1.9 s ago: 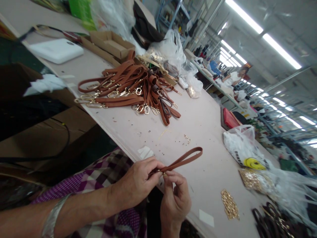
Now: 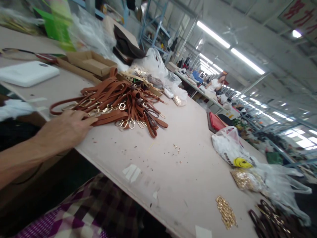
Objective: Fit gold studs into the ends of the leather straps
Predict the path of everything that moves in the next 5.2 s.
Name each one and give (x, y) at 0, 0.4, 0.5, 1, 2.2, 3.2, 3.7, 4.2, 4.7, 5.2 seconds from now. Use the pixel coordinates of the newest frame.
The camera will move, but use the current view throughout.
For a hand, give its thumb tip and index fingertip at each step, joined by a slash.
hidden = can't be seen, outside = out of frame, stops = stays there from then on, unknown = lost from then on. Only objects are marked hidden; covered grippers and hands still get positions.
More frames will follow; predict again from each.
brown leather strap with gold clasp: hidden hidden hidden hidden (154, 167) hidden hidden (161, 173) (164, 168) (156, 161)

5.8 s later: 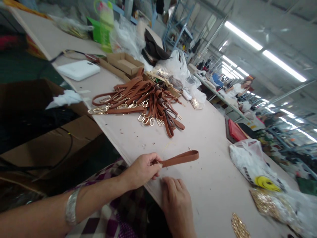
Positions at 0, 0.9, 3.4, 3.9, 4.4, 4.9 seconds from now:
brown leather strap with gold clasp: (174, 161) (175, 163) (135, 111) stops
brown leather strap with gold clasp: hidden hidden (153, 142) (156, 147) (164, 158) (169, 163)
left hand: (163, 166)/(163, 167) (158, 172)/(163, 173) (152, 149)/(152, 142) (150, 159)/(151, 153) (161, 170)/(164, 169) (160, 175)/(167, 172)
right hand: (168, 187)/(162, 185) (166, 175)/(164, 174) (192, 149)/(190, 147) (190, 149)/(187, 149) (164, 170)/(161, 171) (163, 176)/(162, 176)

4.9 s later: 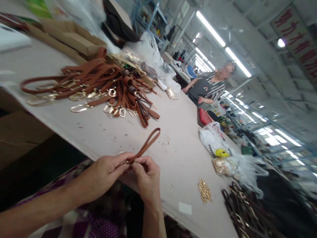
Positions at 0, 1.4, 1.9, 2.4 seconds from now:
brown leather strap with gold clasp: (141, 151) hidden hidden (148, 149)
right hand: (135, 164)/(135, 164) (194, 178)/(191, 174) unknown

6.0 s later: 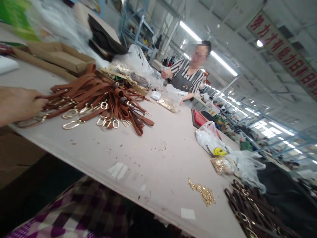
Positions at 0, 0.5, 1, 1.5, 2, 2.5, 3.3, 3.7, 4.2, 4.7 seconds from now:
brown leather strap with gold clasp: hidden (84, 146) (112, 160) (147, 142) (154, 138) (155, 141) (156, 141) (155, 141) (151, 147) (150, 153)

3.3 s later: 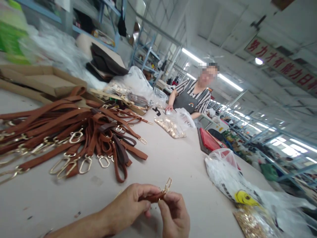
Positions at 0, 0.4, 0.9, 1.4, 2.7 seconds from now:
brown leather strap with gold clasp: (146, 200) (144, 203) (135, 228) outside (144, 223)
left hand: (151, 211)/(170, 199) (153, 208)/(164, 206) (158, 208)/(156, 203) (158, 212)/(155, 209) (160, 211)/(164, 214)
right hand: (163, 199)/(165, 199) (161, 199)/(170, 186) (177, 210)/(180, 195) outside (167, 217)/(166, 214)

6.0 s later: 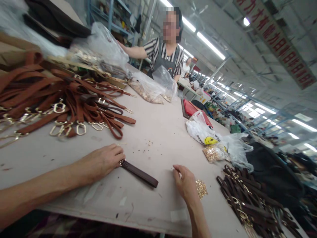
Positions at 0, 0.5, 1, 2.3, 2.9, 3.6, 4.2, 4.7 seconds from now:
dark brown leather strap: hidden (138, 177) (129, 150) (112, 152) (124, 159) (133, 165) (133, 167) (127, 167)
right hand: (175, 170)/(171, 167) (148, 145)/(145, 146) (149, 145)/(148, 147) (142, 153)/(141, 155) (112, 178)/(108, 180) (166, 179)/(166, 173) (181, 179)/(179, 175) (180, 180)/(178, 179)

